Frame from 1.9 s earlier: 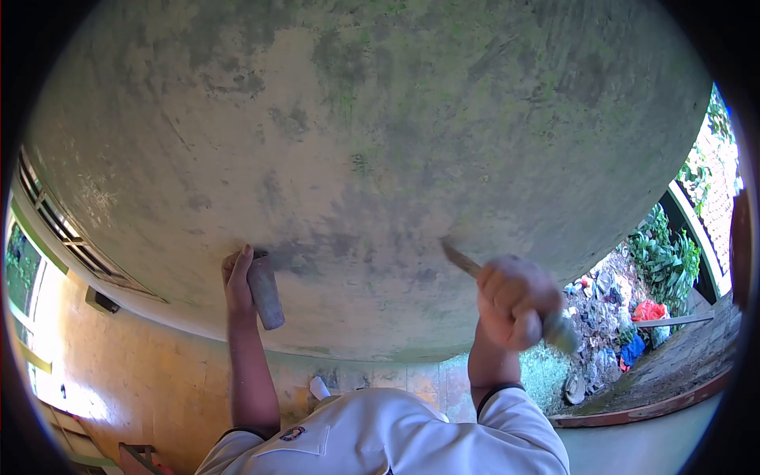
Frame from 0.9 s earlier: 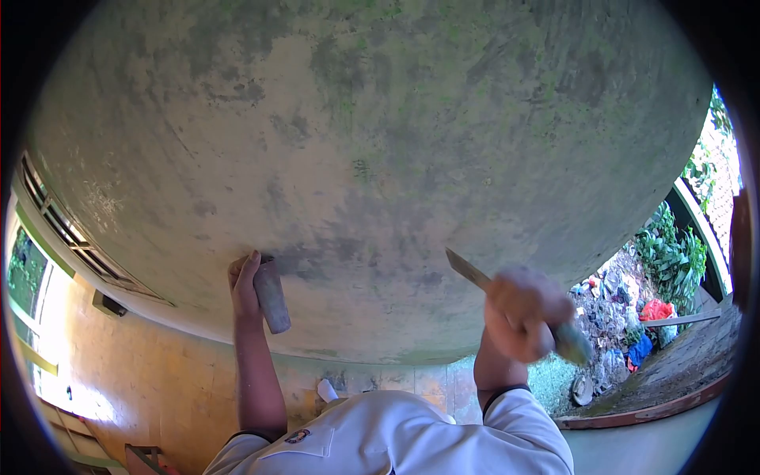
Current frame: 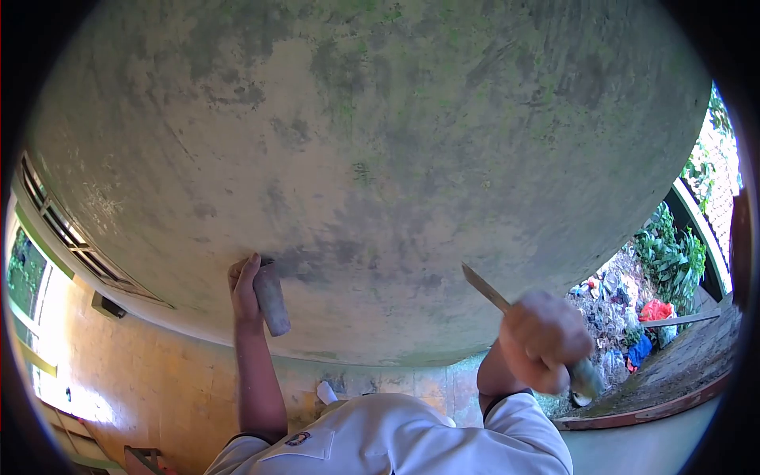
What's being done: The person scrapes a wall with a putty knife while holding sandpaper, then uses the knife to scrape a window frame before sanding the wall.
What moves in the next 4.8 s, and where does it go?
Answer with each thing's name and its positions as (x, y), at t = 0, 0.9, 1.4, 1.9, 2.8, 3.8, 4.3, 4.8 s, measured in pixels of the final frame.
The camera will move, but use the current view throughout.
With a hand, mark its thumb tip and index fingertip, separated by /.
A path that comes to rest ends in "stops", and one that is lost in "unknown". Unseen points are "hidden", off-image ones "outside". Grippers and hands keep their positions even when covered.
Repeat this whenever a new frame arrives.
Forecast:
putty knife with green handle: (526, 324) (528, 331) (515, 312) (507, 297) (514, 302) (526, 309) stops
right hand: (554, 364)/(548, 357) (546, 369)/(539, 354) (528, 351)/(527, 336) (527, 329)/(522, 320) (541, 340)/(528, 322) (561, 354)/(545, 338) (550, 350)/(543, 331) (559, 352)/(548, 336)

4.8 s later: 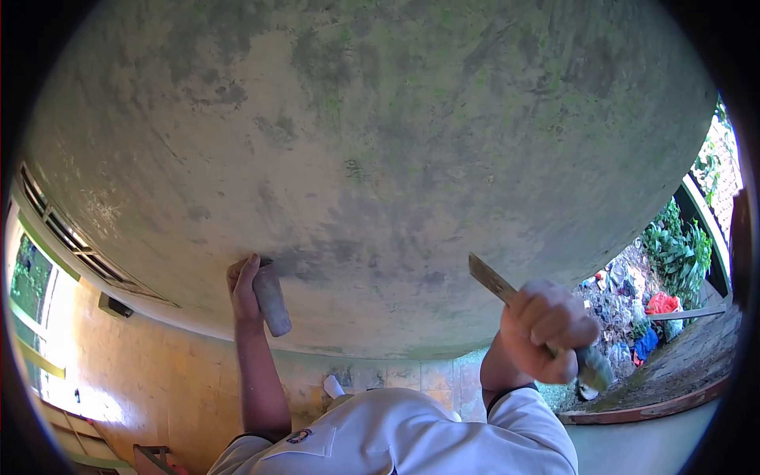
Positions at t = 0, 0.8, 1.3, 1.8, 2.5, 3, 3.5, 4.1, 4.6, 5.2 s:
putty knife with green handle: (534, 316) (538, 312) (536, 306) (525, 293) (517, 305) (528, 322) (528, 316) (523, 319) (517, 315) (513, 320)
right hand: (565, 361)/(554, 342) (568, 355)/(553, 337) (569, 335)/(555, 324) (558, 309)/(541, 309) (538, 330)/(530, 326) (554, 358)/(541, 343) (555, 357)/(544, 340) (548, 365)/(536, 344) (544, 357)/(529, 337) (540, 367)/(525, 342)

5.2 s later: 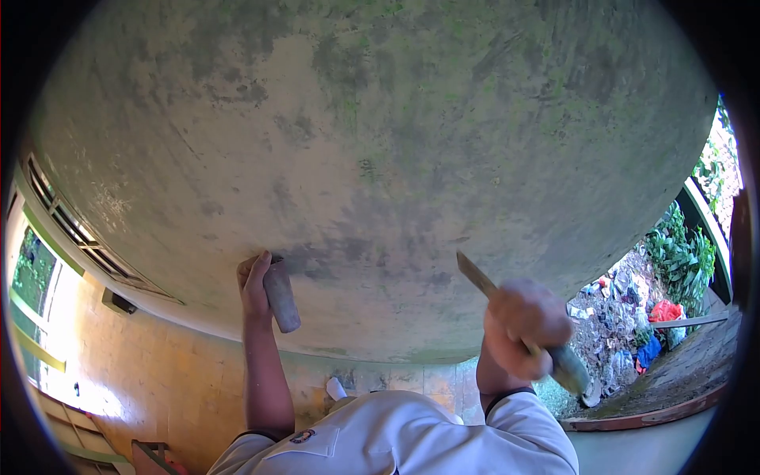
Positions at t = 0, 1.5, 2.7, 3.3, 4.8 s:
putty knife with green handle: (518, 316) (517, 307) (499, 296) (502, 307) (516, 312)
right hand: (544, 361)/(529, 338) (537, 345)/(529, 329) (526, 325)/(515, 318) (525, 342)/(513, 326) (537, 357)/(523, 335)

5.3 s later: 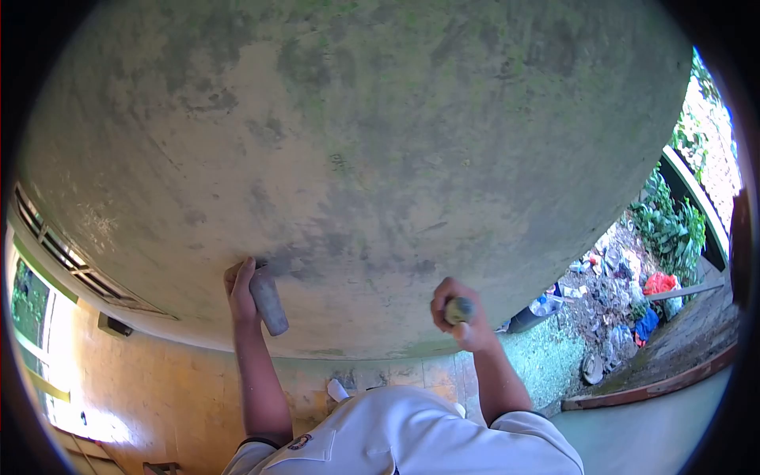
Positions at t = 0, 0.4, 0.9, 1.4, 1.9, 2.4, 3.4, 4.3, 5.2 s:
putty knife with green handle: (460, 313) (469, 355) (539, 342) (460, 339) (448, 276) (449, 290) (436, 325) (447, 280) (448, 293)
curled gray sandpaper: (267, 300) (325, 341) (348, 345) (271, 321) (261, 308) stops
left hand: (246, 258)/(252, 275) (332, 321)/(318, 324) (357, 330)/(342, 331) (264, 286)/(255, 302) (256, 277)/(244, 293) stops
right hand: (455, 328)/(451, 318) (461, 360)/(470, 353) (519, 372)/(528, 335) (456, 327)/(449, 329) (447, 257)/(441, 280) (447, 269)/(439, 295) (440, 290)/(433, 318) (444, 258)/(438, 291) (445, 255)/(440, 289)

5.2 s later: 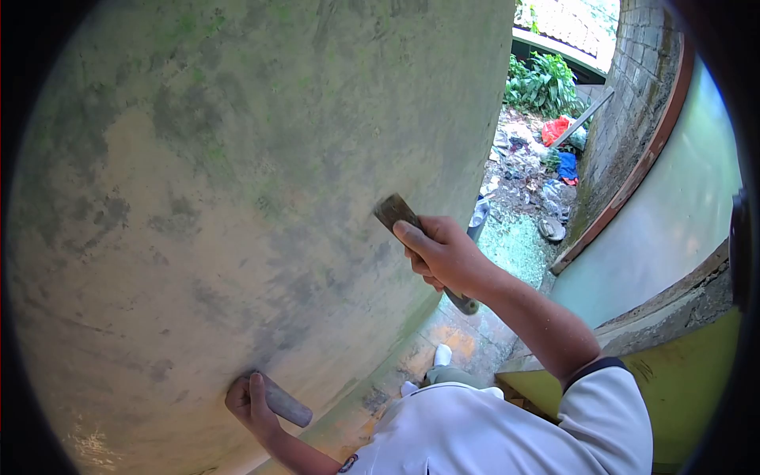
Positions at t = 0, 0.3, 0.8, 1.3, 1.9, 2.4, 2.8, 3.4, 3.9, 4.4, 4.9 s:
putty knife with green handle: (426, 254) (421, 252) (413, 250) (452, 351) (447, 341) (459, 280) (480, 255) (482, 232) (483, 234) (485, 228) (505, 220)
curled gray sandpaper: (283, 401) (282, 402) (282, 400) (333, 402) (382, 370) (451, 310) (466, 279) (465, 265) (465, 265) (473, 261) (462, 267)
left hand: (254, 373)/(257, 400) (253, 373)/(257, 400) (251, 372)/(257, 398) (321, 380)/(317, 394) (386, 360)/(374, 356) (448, 311)/(441, 304) (455, 279)/(449, 273) (453, 279)/(439, 264) (459, 272)/(445, 267) (466, 269)/(457, 265) (455, 275)/(445, 271)
right hand: (401, 226)/(416, 256) (395, 227)/(409, 253) (384, 224)/(406, 260) (438, 336)/(441, 345) (454, 361)/(441, 342) (459, 296)/(449, 290) (484, 271)/(473, 266) (486, 253)/(478, 245) (484, 251)/(477, 244) (482, 243)/(476, 236) (519, 231)/(502, 215)

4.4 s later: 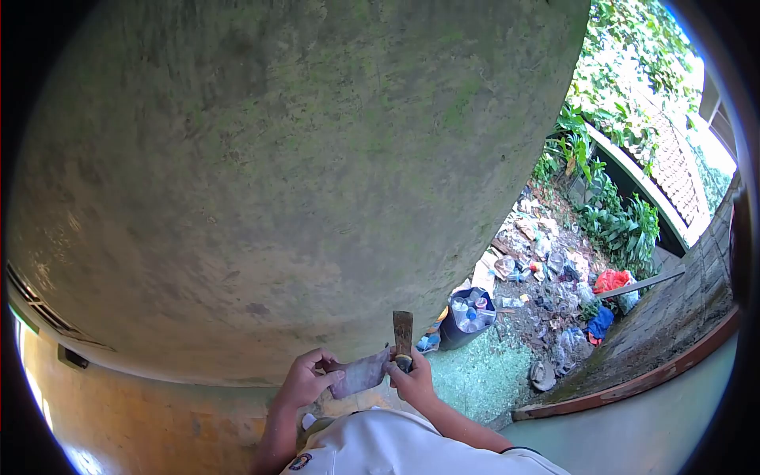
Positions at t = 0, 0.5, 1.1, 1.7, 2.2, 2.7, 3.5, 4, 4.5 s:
putty knife with green handle: (403, 354) (425, 362) (408, 385) (551, 312) (634, 254) (622, 228) (607, 226) (598, 224) (402, 336)
curled gray sandpaper: (359, 374) (343, 371) (312, 355) (274, 341) stops
left hand: (342, 375)/(336, 366) (329, 372)/(324, 362) (315, 363)/(309, 348) (277, 329)/(263, 331) (274, 317)/(262, 330) stops
right hand: (386, 365)/(390, 354) (428, 382)/(427, 354) (428, 405)/(417, 387) (573, 311)/(573, 287) (692, 308)/(672, 290) (681, 274)/(659, 268) (663, 263)/(644, 263) (651, 252)/(629, 253) (386, 346)/(398, 346)

